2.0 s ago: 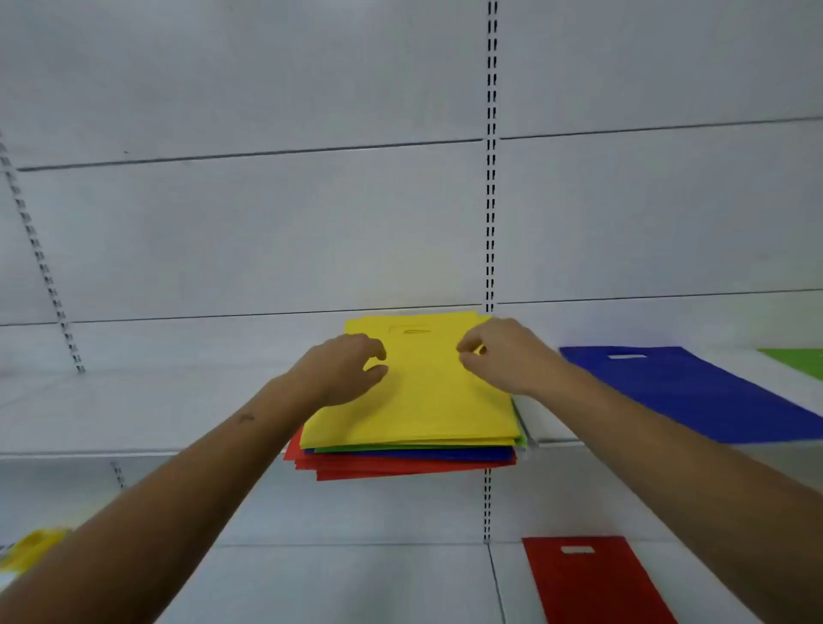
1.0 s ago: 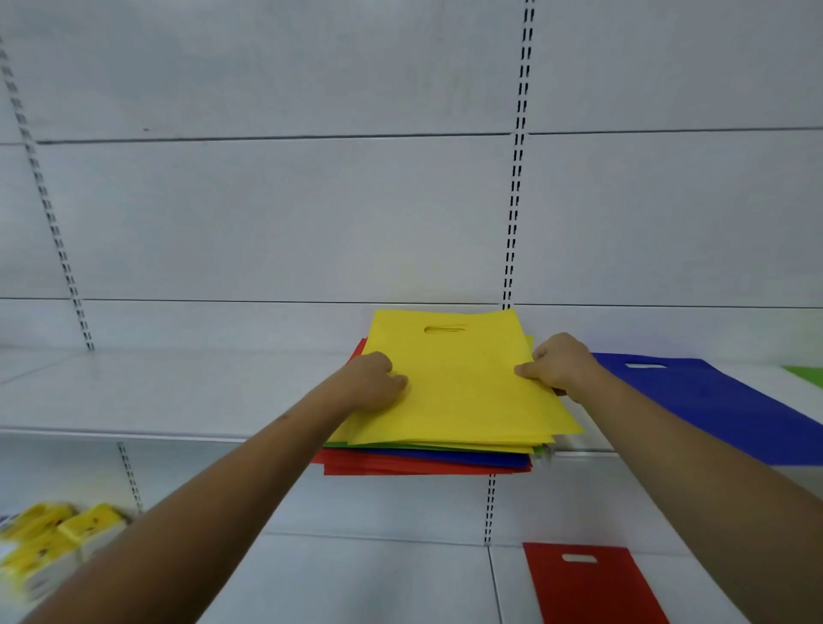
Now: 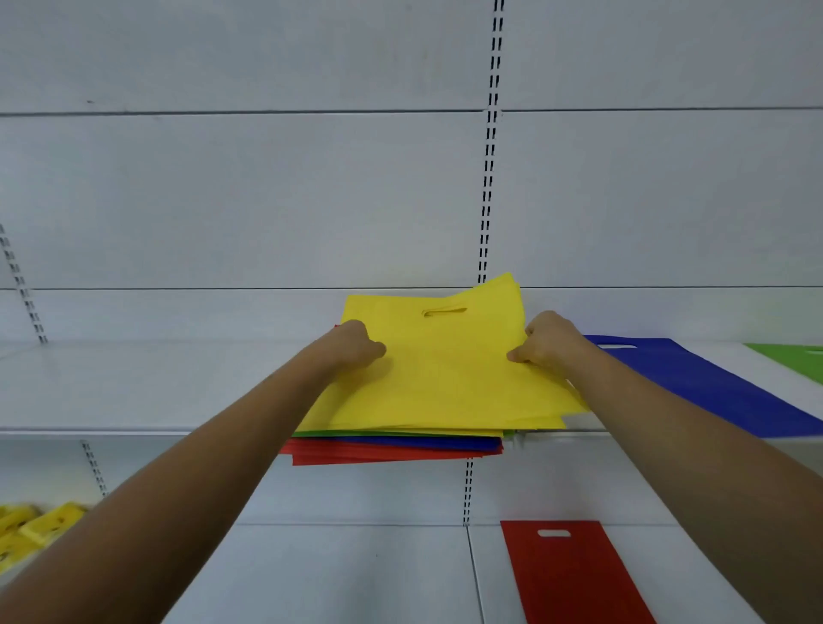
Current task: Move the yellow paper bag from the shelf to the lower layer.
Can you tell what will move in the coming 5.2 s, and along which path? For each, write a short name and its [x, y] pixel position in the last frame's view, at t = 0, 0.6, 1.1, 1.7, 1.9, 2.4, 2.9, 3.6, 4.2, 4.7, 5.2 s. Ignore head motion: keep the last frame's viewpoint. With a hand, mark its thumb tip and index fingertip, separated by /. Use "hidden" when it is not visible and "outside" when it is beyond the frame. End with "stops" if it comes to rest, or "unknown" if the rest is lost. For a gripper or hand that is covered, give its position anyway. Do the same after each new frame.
bunch of yellow bags: [444, 362] [456, 363] [455, 353] [482, 347] [540, 356] outside outside outside [781, 611] [753, 605] outside
left hand: [381, 345]/[365, 342] [404, 344]/[379, 344] [404, 329]/[372, 322] [433, 340]/[420, 329] [488, 332]/[491, 324] [756, 376]/[737, 380] outside outside [775, 609]/[749, 605] [750, 604]/[716, 590] [783, 557]/[764, 542]
right hand: [504, 354]/[525, 344] [531, 347]/[531, 345] [503, 332]/[522, 346] [544, 329]/[547, 317] [615, 348]/[633, 359] outside outside outside outside outside outside

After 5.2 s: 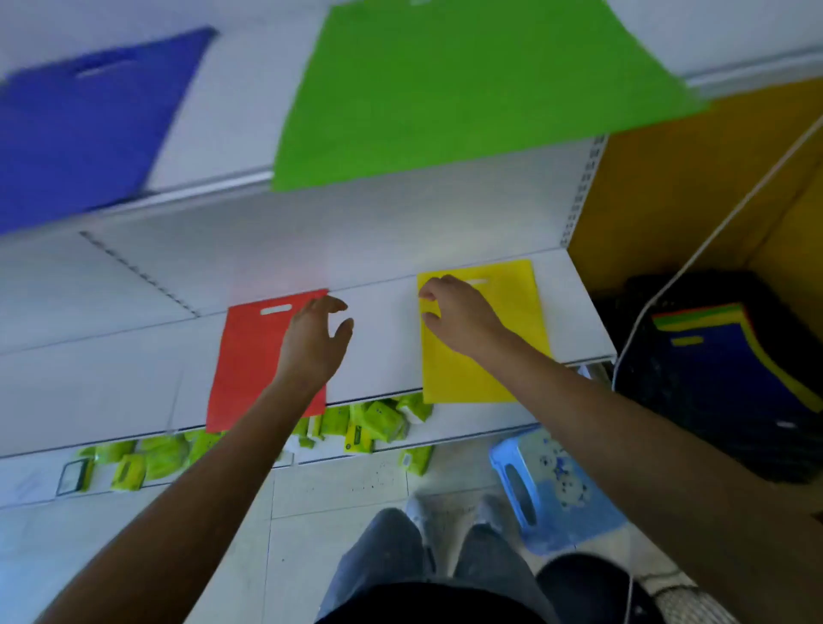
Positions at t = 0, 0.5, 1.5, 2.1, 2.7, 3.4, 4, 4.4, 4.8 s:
left hand: [346, 323]/[342, 308] outside outside outside outside outside outside outside outside
right hand: [426, 318]/[423, 298] outside outside outside outside outside outside outside outside

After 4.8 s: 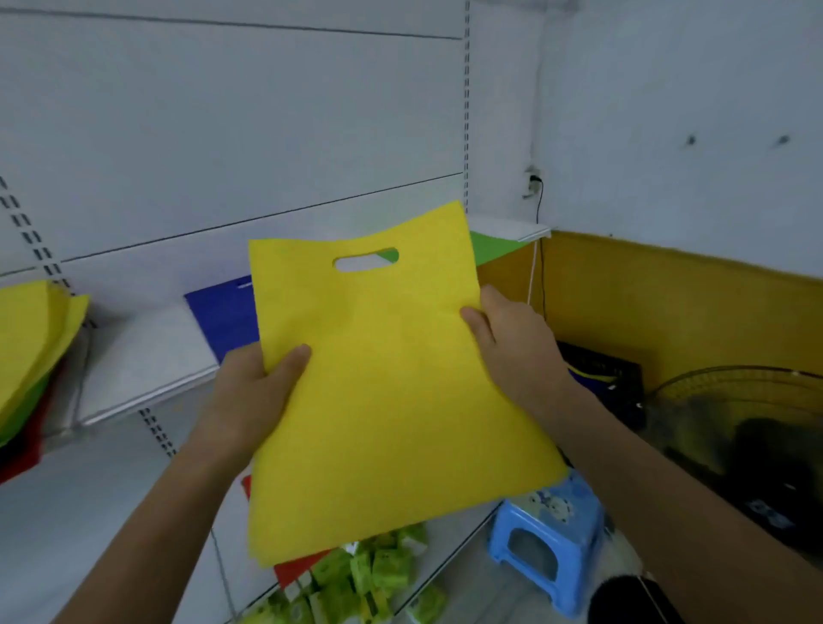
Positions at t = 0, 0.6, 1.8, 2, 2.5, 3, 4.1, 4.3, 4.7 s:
bunch of yellow bags: [388, 392] [511, 455] [465, 396] [454, 397] [454, 402] [420, 371] stops
bunch of yellow bags: [26, 341] [26, 341] [26, 341] [26, 341] [26, 341] [26, 341] [26, 341] outside outside
left hand: [304, 342]/[311, 354] [458, 423]/[459, 426] [438, 407]/[435, 408] [427, 407]/[424, 407] [428, 405]/[409, 401] [405, 377]/[395, 369] outside outside outside
right hand: [463, 306]/[478, 316] [556, 401]/[555, 406] [485, 367]/[486, 368] [475, 370]/[480, 373] [471, 376]/[474, 365] [437, 359]/[424, 351] [1, 344]/[74, 333] outside/[73, 346] [21, 351]/[68, 352]

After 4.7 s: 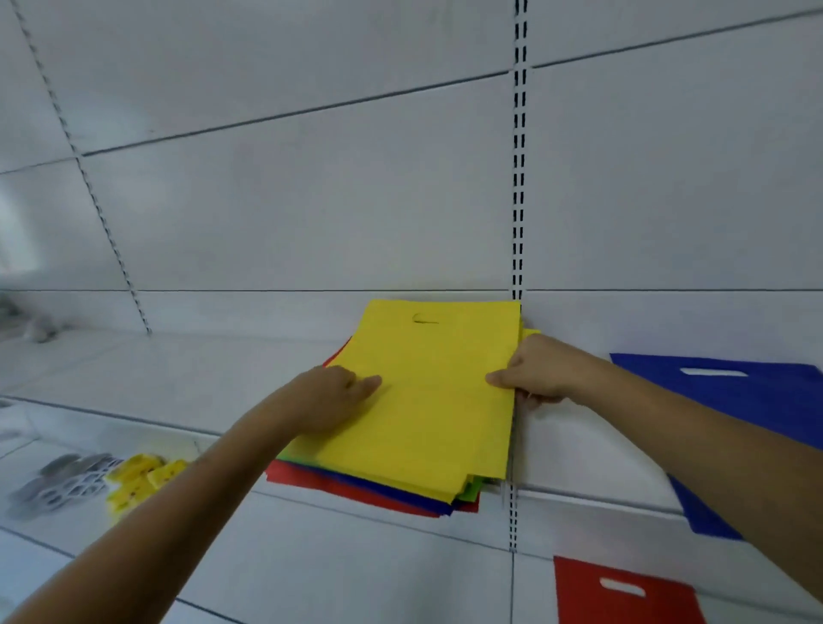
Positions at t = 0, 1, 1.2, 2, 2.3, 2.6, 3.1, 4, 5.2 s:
bunch of yellow bags: [424, 390] [415, 396] [410, 405] [423, 401] [474, 421] outside hidden outside outside
left hand: [378, 378]/[353, 403] [369, 361]/[363, 344] [365, 358]/[348, 365] [378, 339]/[391, 342] [420, 342]/[433, 335] [722, 414]/[728, 413] unknown
right hand: [486, 377]/[517, 395] [491, 379]/[518, 388] [516, 382]/[524, 402] [513, 365]/[517, 366] [612, 375]/[617, 376] outside unknown

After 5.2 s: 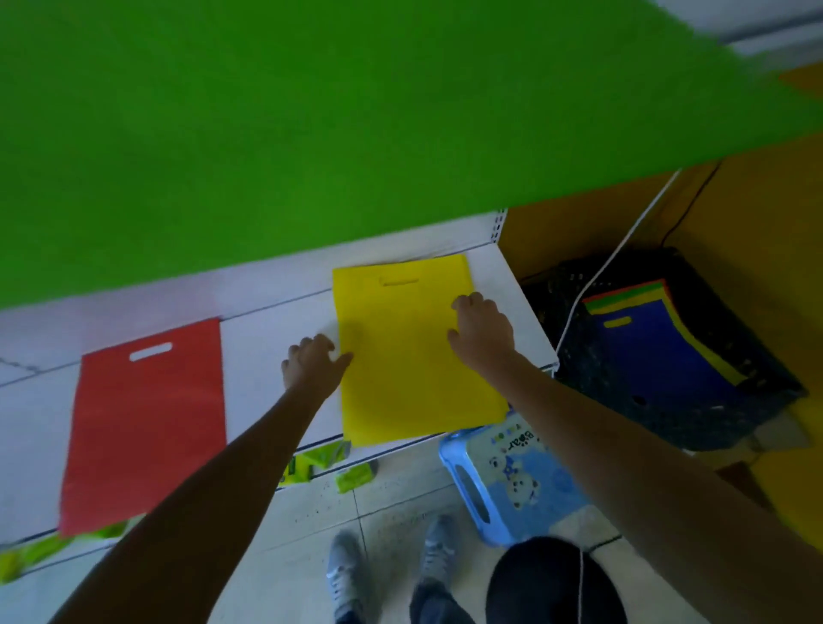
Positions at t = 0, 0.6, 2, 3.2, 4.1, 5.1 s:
bunch of yellow bags: [411, 347] [392, 312] stops

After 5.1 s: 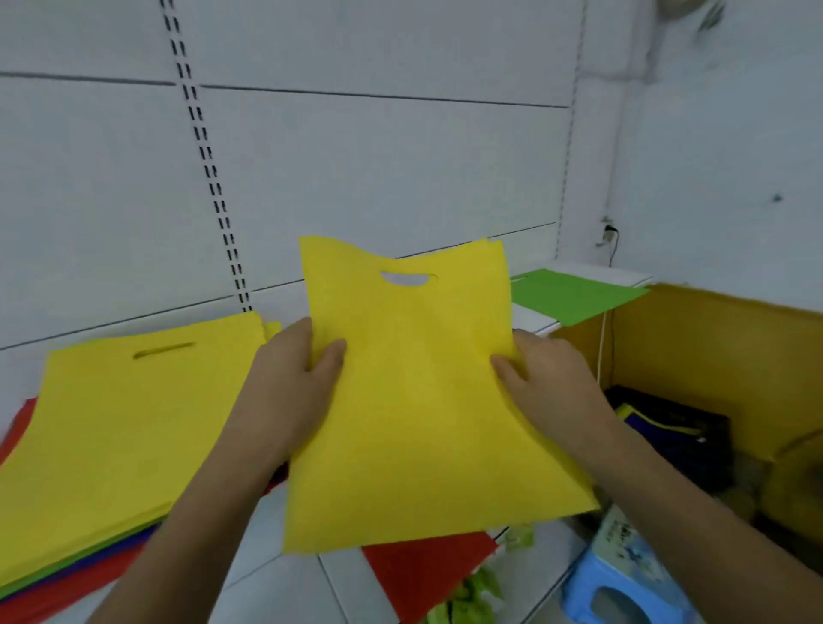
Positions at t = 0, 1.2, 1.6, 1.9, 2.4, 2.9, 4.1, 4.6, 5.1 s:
bunch of yellow bags: [418, 401] [588, 470] [548, 478] [542, 472] [533, 462] stops
bunch of yellow bags: [122, 437] [122, 437] [122, 437] [122, 437] [122, 437] [122, 437] [167, 439] [204, 419] [208, 413]
left hand: [339, 330]/[332, 338] [570, 428]/[559, 438] [522, 442]/[518, 449] unknown
right hand: [493, 354]/[503, 354] [639, 416]/[633, 416] [575, 412]/[580, 416] unknown

